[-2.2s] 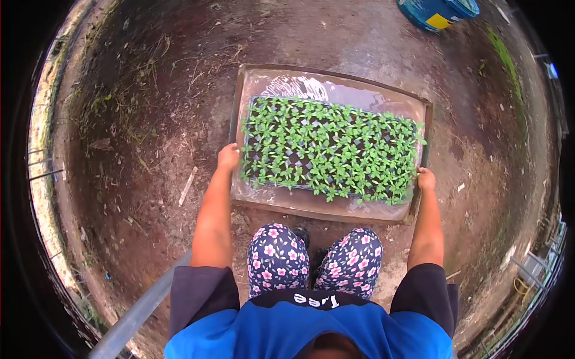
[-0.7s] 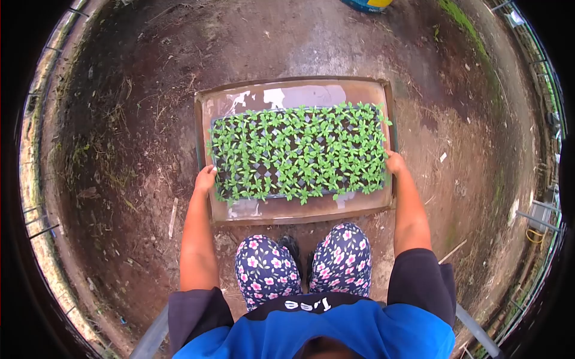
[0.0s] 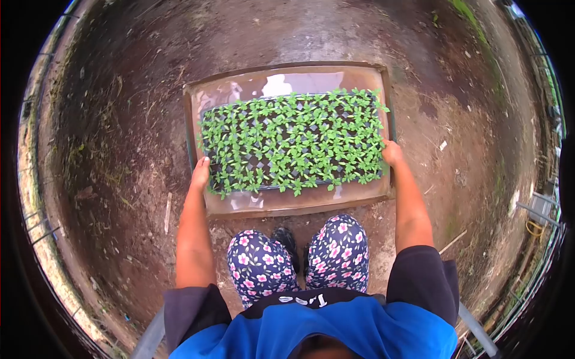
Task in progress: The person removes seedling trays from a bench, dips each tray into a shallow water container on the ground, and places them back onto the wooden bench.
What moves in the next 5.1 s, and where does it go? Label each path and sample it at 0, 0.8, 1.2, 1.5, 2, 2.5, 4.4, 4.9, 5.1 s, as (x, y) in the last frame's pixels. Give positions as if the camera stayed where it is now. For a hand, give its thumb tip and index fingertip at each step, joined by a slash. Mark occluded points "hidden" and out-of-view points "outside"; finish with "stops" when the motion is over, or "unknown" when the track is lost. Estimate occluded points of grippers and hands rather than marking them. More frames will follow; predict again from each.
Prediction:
left hand: (208, 158)/(206, 157) (201, 155)/(204, 157) (207, 150)/(204, 156) (193, 156)/(185, 163) unknown
right hand: (386, 150)/(380, 141) (385, 149)/(381, 139) (377, 137)/(382, 141) (390, 132)/(397, 132) unknown

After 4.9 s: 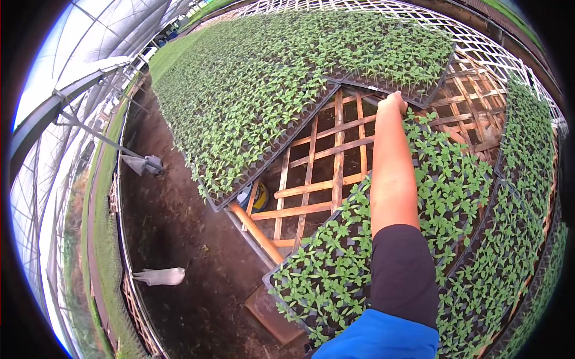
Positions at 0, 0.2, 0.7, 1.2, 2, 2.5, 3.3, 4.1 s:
black seedling tray: hidden hidden (411, 55) (390, 20) (133, 334) outside (285, 307) (293, 299)

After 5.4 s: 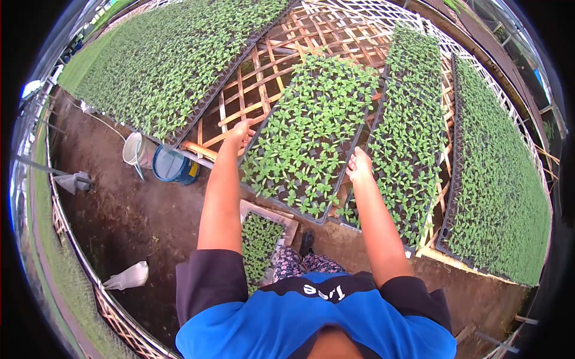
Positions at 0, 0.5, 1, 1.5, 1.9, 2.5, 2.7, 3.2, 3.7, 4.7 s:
black seedling tray: (308, 133) (315, 127) (328, 106) (342, 40) (353, 29) (360, 40) (360, 41) (362, 45) (361, 40) (361, 40)
left hand: (255, 121)/(257, 129) (279, 119)/(277, 120) (285, 102)/(289, 100) (313, 33)/(307, 35) (333, 18)/(327, 19) (339, 24)/(337, 27) (336, 25)/(337, 28) (333, 31)/(332, 33) (312, 47)/(312, 43) (399, 64)/(391, 58)
right hand: (355, 147)/(351, 150) (344, 139)/(348, 144) (362, 121)/(367, 128) (368, 46)/(373, 51) (377, 33)/(380, 37) (387, 42)/(389, 45) (387, 42)/(391, 46) (392, 47)/(395, 51) (373, 42)/(376, 40) (294, 144)/(293, 130)

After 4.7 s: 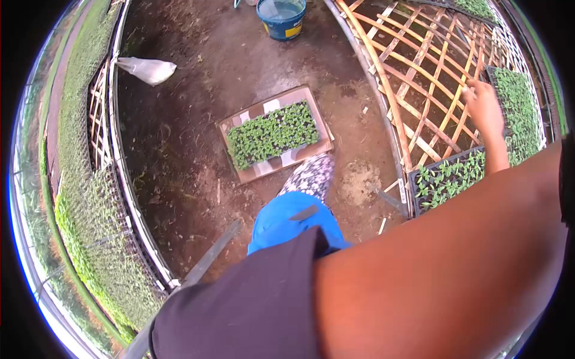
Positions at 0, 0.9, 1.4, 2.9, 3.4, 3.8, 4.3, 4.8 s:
black seedling tray: (272, 135) (272, 135) (272, 135) (240, 129) (238, 121) (424, 74) (482, 101) (486, 107)
left hand: (555, 148)/(552, 138) (213, 235)/(214, 237) (221, 166)/(224, 169) (171, 160)/(173, 156) (169, 138)/(163, 139) (268, 68)/(257, 69) (399, 104)/(396, 100) (408, 119)/(405, 114)
right hand: (468, 91)/(472, 83) (318, 185)/(323, 183) (316, 135)/(320, 134) (307, 95)/(310, 96) (307, 93)/(316, 96) (485, 73)/(489, 78) (499, 85)/(503, 87) (497, 101)/(498, 102)

